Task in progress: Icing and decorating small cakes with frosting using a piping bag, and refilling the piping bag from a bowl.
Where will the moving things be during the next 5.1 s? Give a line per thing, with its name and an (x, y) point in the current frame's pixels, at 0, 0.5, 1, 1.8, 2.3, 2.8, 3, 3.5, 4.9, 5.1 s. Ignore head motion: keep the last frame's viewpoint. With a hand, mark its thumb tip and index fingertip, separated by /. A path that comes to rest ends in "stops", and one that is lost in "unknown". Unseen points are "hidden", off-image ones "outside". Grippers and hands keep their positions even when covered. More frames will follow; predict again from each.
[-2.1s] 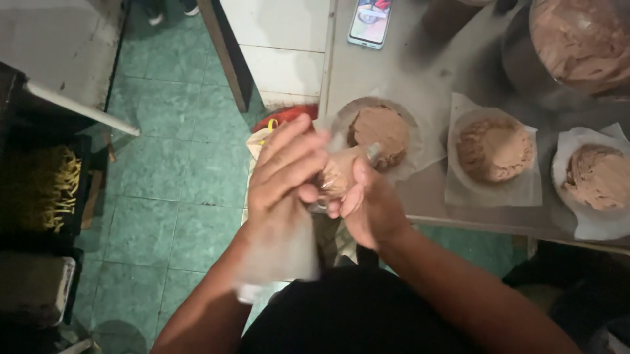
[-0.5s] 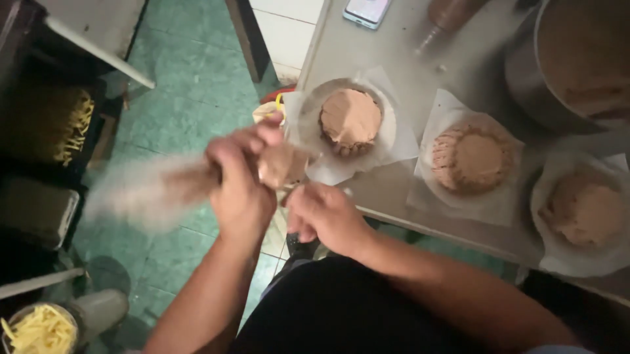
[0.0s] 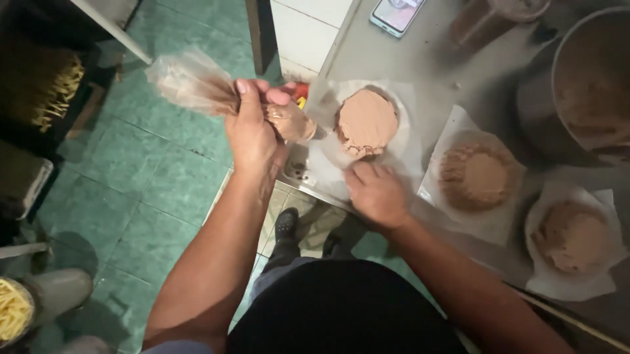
clear piping bag of chocolate frosting: (236, 101) (265, 92) (271, 94) (269, 92) (269, 90) (273, 89) (253, 83) (275, 97) (277, 91) (263, 87)
small frosted cake on paper-lined plate: (367, 122) (372, 142) (372, 144) (372, 144) (372, 144) (372, 144) (371, 146) (377, 146) stops
left hand: (237, 81)/(266, 85) (271, 73)/(294, 84) (278, 76)/(298, 88) (277, 75)/(299, 90) (276, 75)/(300, 91) (282, 74)/(306, 89) (262, 66)/(291, 79) (283, 80)/(307, 93) (289, 75)/(309, 93) (271, 67)/(299, 81)
right hand: (349, 182)/(346, 171) (358, 212)/(361, 191) (354, 217)/(359, 193) (354, 218)/(357, 195) (355, 218)/(357, 196) (354, 218)/(356, 196) (359, 216)/(362, 197) (372, 214)/(377, 195) stops

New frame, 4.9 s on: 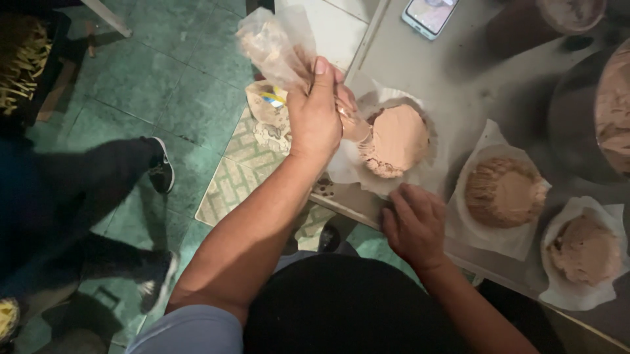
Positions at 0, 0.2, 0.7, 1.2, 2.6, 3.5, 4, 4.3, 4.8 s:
clear piping bag of chocolate frosting: (306, 79) (297, 74) (297, 85) (302, 84) (311, 78) (315, 88) (313, 86) (312, 84) (319, 82)
left hand: (321, 62)/(340, 82) (309, 53)/(334, 69) (308, 69)/(328, 84) (314, 67)/(333, 85) (325, 61)/(345, 79) (322, 71)/(345, 89) (319, 68)/(341, 88) (324, 70)/(340, 89) (333, 68)/(351, 91)

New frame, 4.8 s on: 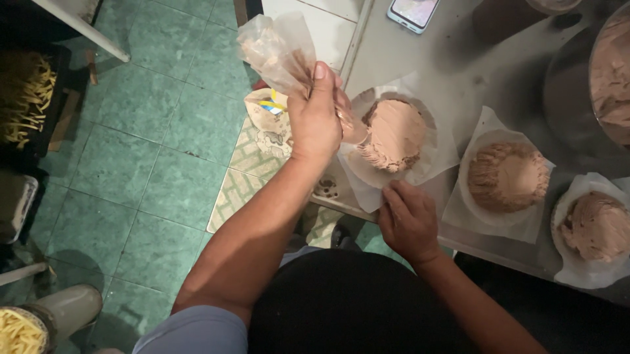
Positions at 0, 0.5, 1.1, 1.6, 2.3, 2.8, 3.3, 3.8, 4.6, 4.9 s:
clear piping bag of chocolate frosting: (306, 82) (288, 69) (302, 98) (299, 95) (303, 90) (286, 79) (300, 98) (302, 97) (308, 92) (303, 87)
left hand: (318, 67)/(339, 87) (301, 53)/(328, 70) (309, 81)/(332, 96) (308, 78)/(332, 96) (312, 68)/(335, 88) (299, 62)/(326, 77) (308, 81)/(331, 98) (308, 79)/(327, 99) (316, 72)/(340, 95) (314, 69)/(338, 88)
right hand: (383, 203)/(385, 187) (409, 196)/(409, 181) (384, 207)/(383, 188) (377, 206)/(377, 186) (376, 205)/(376, 185) (381, 207)/(382, 186) (379, 206)/(375, 189) stops

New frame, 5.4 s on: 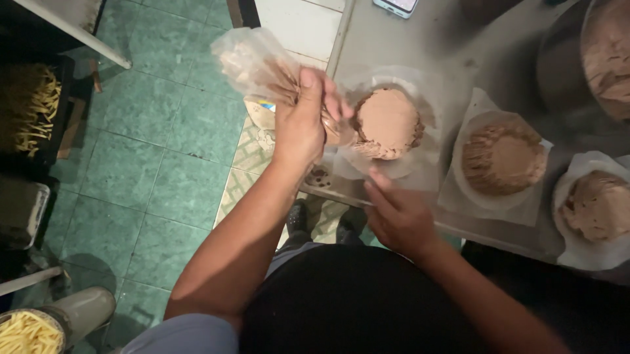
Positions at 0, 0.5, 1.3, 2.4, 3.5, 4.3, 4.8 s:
clear piping bag of chocolate frosting: (292, 90) (294, 112) (307, 93) (315, 105) (320, 98) stops
left hand: (306, 73)/(331, 88) (284, 95)/(345, 100) (306, 85)/(318, 86) (311, 98)/(318, 100) (315, 94)/(321, 94) (312, 101)/(317, 96) (313, 101)/(318, 97)
right hand: (373, 204)/(370, 185) (370, 161)/(367, 162) (355, 194)/(359, 173) (346, 204)/(346, 180) stops

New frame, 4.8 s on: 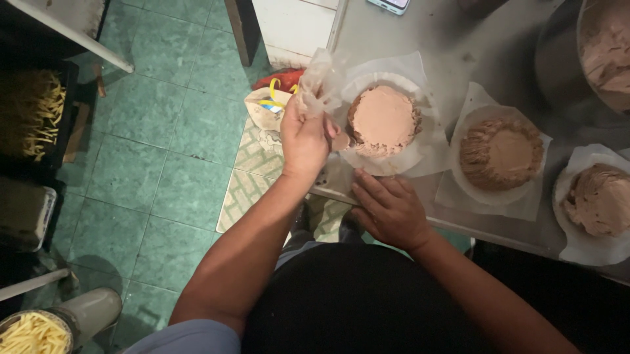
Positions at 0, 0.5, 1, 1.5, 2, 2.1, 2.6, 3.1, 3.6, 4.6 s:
left hand: (315, 105)/(320, 101) (317, 100)/(323, 98) (321, 89)/(327, 93) (309, 92)/(321, 103) (316, 100)/(321, 95) (315, 98)/(322, 96) (319, 98)/(322, 95) (320, 83)/(327, 96) (317, 98)/(321, 94) (314, 95)/(325, 100)
right hand: (349, 206)/(349, 182) (350, 206)/(349, 183) (351, 204)/(350, 183) (356, 201)/(357, 179) (354, 202)/(355, 180) (354, 203)/(355, 179) (354, 203)/(355, 179) (357, 200)/(358, 180) (364, 203)/(366, 180) (363, 205)/(365, 182)

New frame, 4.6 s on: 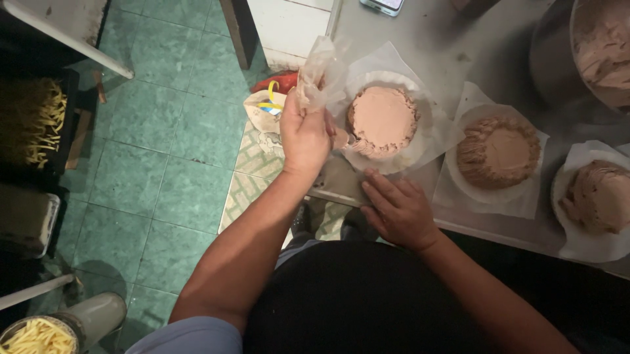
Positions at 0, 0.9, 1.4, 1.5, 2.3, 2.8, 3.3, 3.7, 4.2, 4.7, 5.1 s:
clear piping bag of chocolate frosting: (319, 97) (321, 89) (323, 98) (323, 97) (327, 96) (329, 91) (311, 83) (320, 96) (323, 96) (327, 95) (332, 91)
left hand: (311, 95)/(322, 100) (318, 86)/(331, 88) (321, 96)/(328, 98) (321, 98)/(327, 98) (323, 97)/(332, 106) (324, 93)/(335, 100) (320, 78)/(331, 86) (323, 99)/(327, 96) (322, 103)/(328, 106) (323, 97)/(331, 101) (327, 91)/(337, 93)
right hand: (361, 204)/(363, 182) (360, 203)/(362, 181) (362, 201)/(362, 178) (358, 201)/(360, 178) (360, 203)/(362, 181) (360, 203)/(362, 181) (370, 205)/(376, 181) (367, 204)/(367, 180) stops

